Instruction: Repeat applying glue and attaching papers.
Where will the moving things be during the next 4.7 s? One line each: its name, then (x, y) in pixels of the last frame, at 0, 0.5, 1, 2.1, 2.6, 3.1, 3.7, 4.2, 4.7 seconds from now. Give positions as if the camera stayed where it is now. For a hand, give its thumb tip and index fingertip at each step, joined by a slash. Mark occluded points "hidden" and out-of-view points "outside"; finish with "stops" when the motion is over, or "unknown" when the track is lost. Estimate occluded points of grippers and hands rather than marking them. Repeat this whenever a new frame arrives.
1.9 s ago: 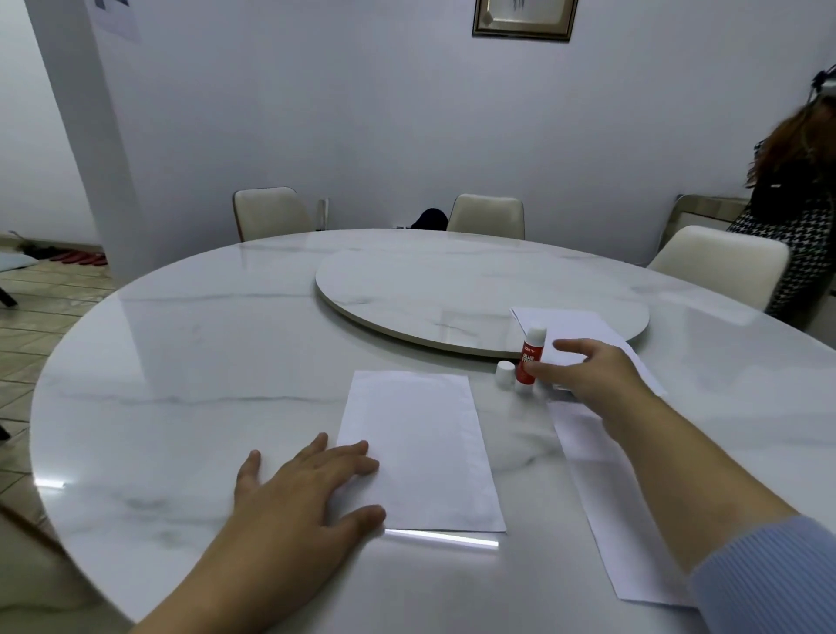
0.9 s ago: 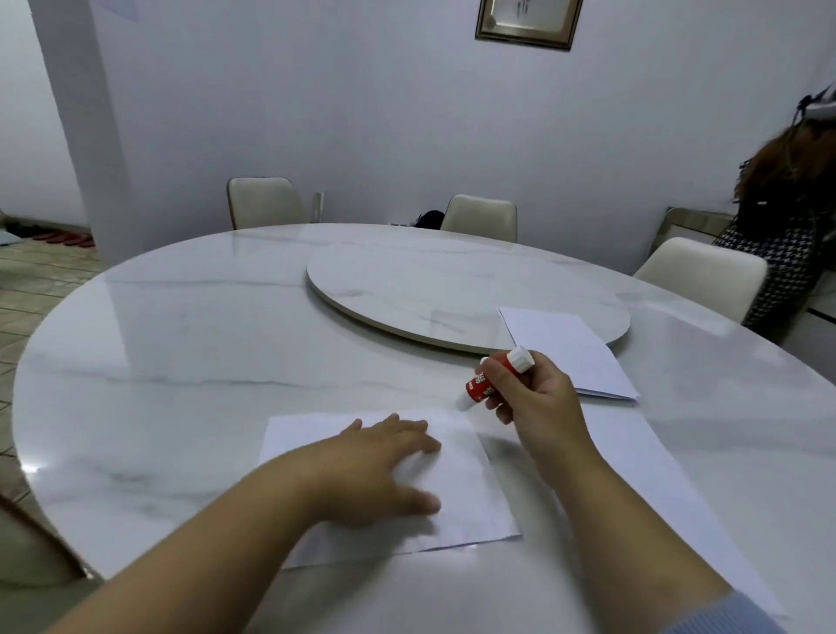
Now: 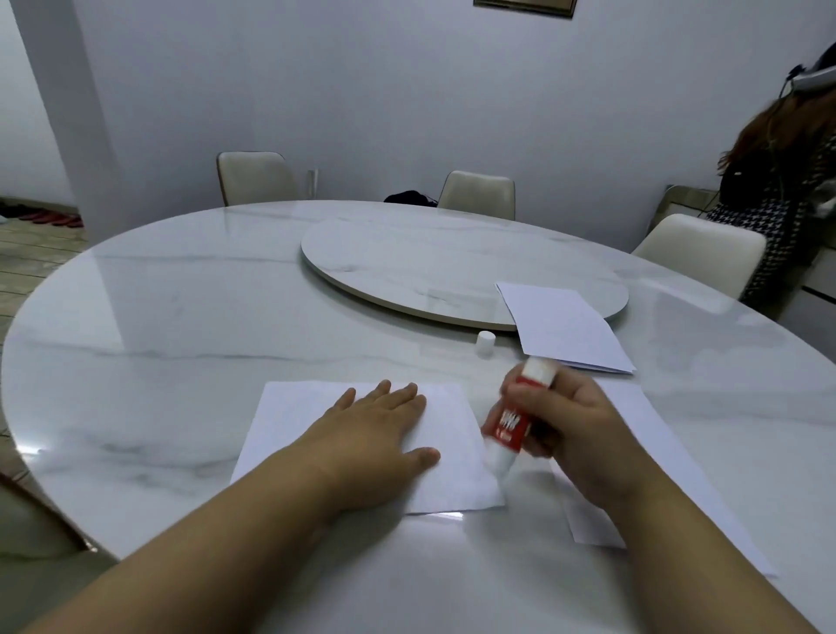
red and white glue stick: (517, 417) (461, 341) (422, 352) (568, 426) (487, 366) (464, 393) (600, 364) (416, 359) (453, 418)
white paper sheet: (368, 444) (394, 474) (396, 482) (391, 477) (356, 471) (355, 476) (383, 485) stops
left hand: (436, 445)/(433, 383) (406, 432)/(392, 374) (410, 434)/(395, 371) (405, 447)/(412, 386) (433, 459)/(437, 398) (433, 461)/(440, 397) (422, 443)/(442, 404) (411, 446)/(399, 378) (409, 449)/(396, 381)
right hand: (503, 394)/(507, 390) (457, 329)/(460, 334) (410, 343)/(417, 345) (561, 423)/(555, 409) (477, 359)/(479, 353) (452, 386)/(451, 383) (602, 338)/(601, 339) (408, 353)/(411, 351) (441, 410)/(445, 407)

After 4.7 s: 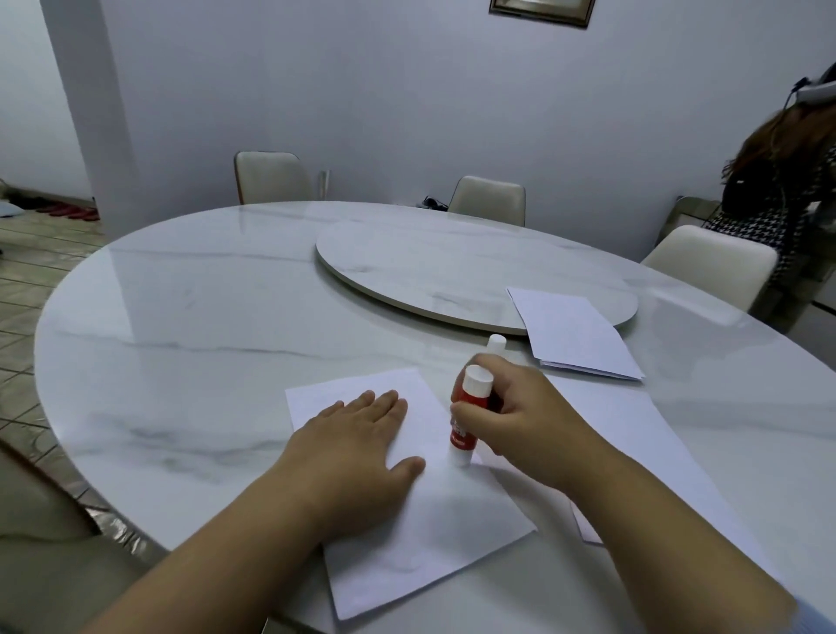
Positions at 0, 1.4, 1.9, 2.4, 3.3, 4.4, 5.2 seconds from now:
red and white glue stick: (469, 414) (469, 313) stops
white paper sheet: (402, 477) (413, 454) (421, 464) (453, 458) (453, 458) hidden hidden
white paper sheet: (647, 457) (647, 457) (670, 478) (809, 337) (447, 430) (445, 456) (446, 455)
left hand: (423, 445)/(411, 379) (422, 446)/(428, 398) (413, 466)/(405, 439) (480, 365)/(469, 336) (357, 456)/(366, 432) (358, 473)/(366, 450) (361, 481)/(368, 453)
right hand: (456, 407)/(459, 405) (463, 317)/(489, 290) (706, 605)/(659, 496) (811, 358)/(787, 318) (518, 435)/(519, 400) (522, 464)/(516, 432) (525, 464)/(514, 428)

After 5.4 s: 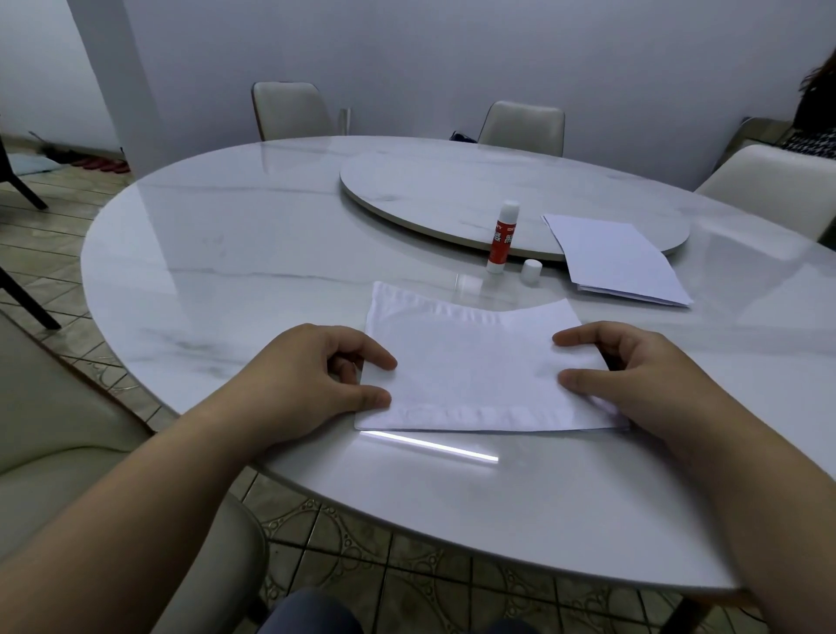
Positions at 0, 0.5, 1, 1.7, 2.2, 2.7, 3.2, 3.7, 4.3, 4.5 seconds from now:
white paper sheet: (479, 363) (483, 370) (478, 365) (507, 400) stops
stack of white papers: (614, 259) (614, 259) (614, 259) (617, 250) (724, 196) (497, 338) (486, 306) (499, 315) (492, 330) (481, 290)
left hand: (396, 390)/(402, 364) (419, 308)/(410, 293) (452, 342)/(437, 292) (466, 327)/(462, 272) (449, 280)/(466, 274) (427, 288)/(402, 242) (419, 328)/(414, 214) (407, 274)/(382, 208) (417, 290)/(400, 221) (414, 268)/(428, 208)
right hand: (560, 379)/(550, 343) (549, 329)/(553, 277) (498, 338)/(495, 299) (572, 282)/(600, 241) (795, 170)/(784, 134) (625, 359)/(566, 382) (596, 333)/(585, 289) (593, 322)/(596, 291) (580, 339)/(583, 324) (573, 314)/(564, 309)

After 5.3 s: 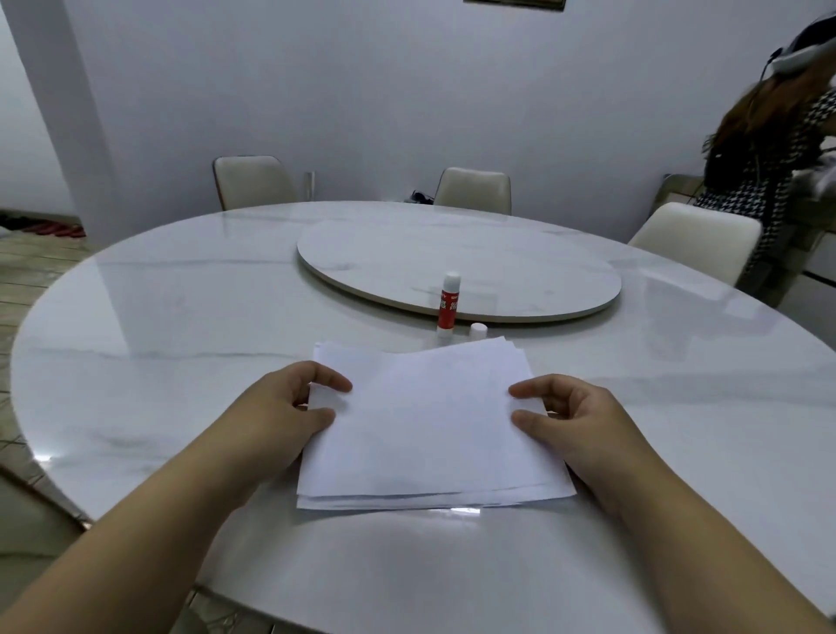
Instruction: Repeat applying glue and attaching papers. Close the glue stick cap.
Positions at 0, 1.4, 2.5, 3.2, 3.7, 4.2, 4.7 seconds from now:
red and white glue stick: (448, 306) (448, 306) (461, 296) (439, 329) (438, 329) (447, 334) (434, 328)
stack of white papers: (428, 425) (438, 439) (448, 442) stops
left hand: (332, 403)/(355, 389) (339, 388)/(324, 343) (466, 296)/(464, 294) (446, 322)/(443, 318) (450, 323)/(448, 319) (457, 331)/(457, 326) (444, 323)/(441, 318)
right hand: (512, 415)/(506, 395) (545, 405)/(535, 400) (475, 326)/(456, 336) (443, 359)/(458, 325) (432, 370)/(458, 325) (434, 382)/(458, 331) (431, 366)/(467, 315)

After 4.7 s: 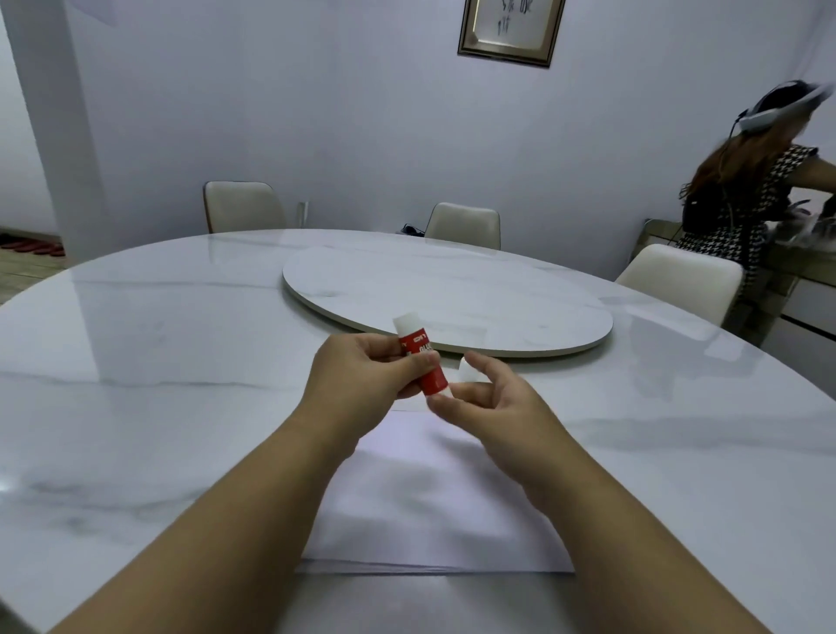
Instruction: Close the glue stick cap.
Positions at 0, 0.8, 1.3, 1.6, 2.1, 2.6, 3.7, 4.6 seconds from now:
red and white glue stick: (423, 359) (438, 373) (418, 366) (396, 352) (415, 367) (453, 395) (446, 377) (440, 374)
white glue stick cap: (466, 367) (466, 367) (466, 367) (466, 367) (468, 355) (470, 338) (461, 324) (449, 324)
left hand: (434, 355)/(431, 349) (447, 366)/(447, 366) (433, 352)/(427, 356) (401, 334)/(404, 345) (412, 354)/(432, 357) (451, 385)/(483, 385) (440, 357)/(469, 368) (438, 350)/(462, 367)
right hand: (418, 403)/(459, 347) (418, 420)/(450, 375) (427, 395)/(453, 359) (500, 354)/(503, 332) (475, 381)/(464, 366) (452, 336)/(461, 323) (459, 334)/(447, 311) (453, 330)/(444, 314)

